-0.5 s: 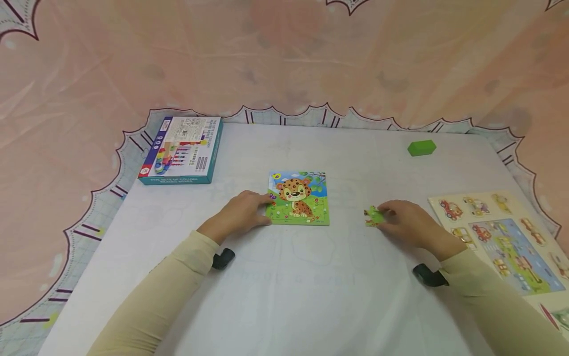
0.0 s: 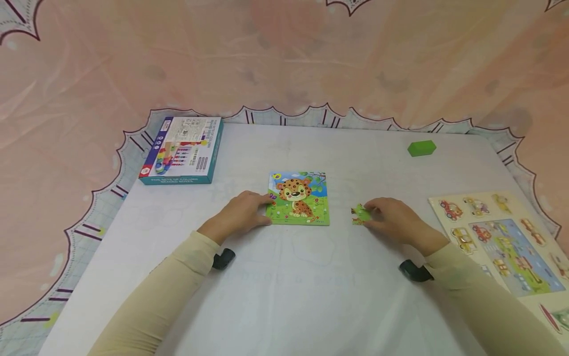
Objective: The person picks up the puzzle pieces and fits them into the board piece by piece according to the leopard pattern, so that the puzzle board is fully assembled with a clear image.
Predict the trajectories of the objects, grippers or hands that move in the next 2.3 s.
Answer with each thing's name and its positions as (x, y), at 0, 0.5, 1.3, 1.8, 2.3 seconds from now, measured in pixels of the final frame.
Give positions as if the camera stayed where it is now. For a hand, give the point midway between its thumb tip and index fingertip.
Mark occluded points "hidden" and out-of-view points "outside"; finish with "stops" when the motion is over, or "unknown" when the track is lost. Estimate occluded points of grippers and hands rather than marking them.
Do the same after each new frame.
green jigsaw puzzle piece: (360, 215) (348, 214) (328, 212) (320, 212) (317, 211)
right hand: (359, 216) (346, 216) (325, 214) (315, 213) (310, 211)

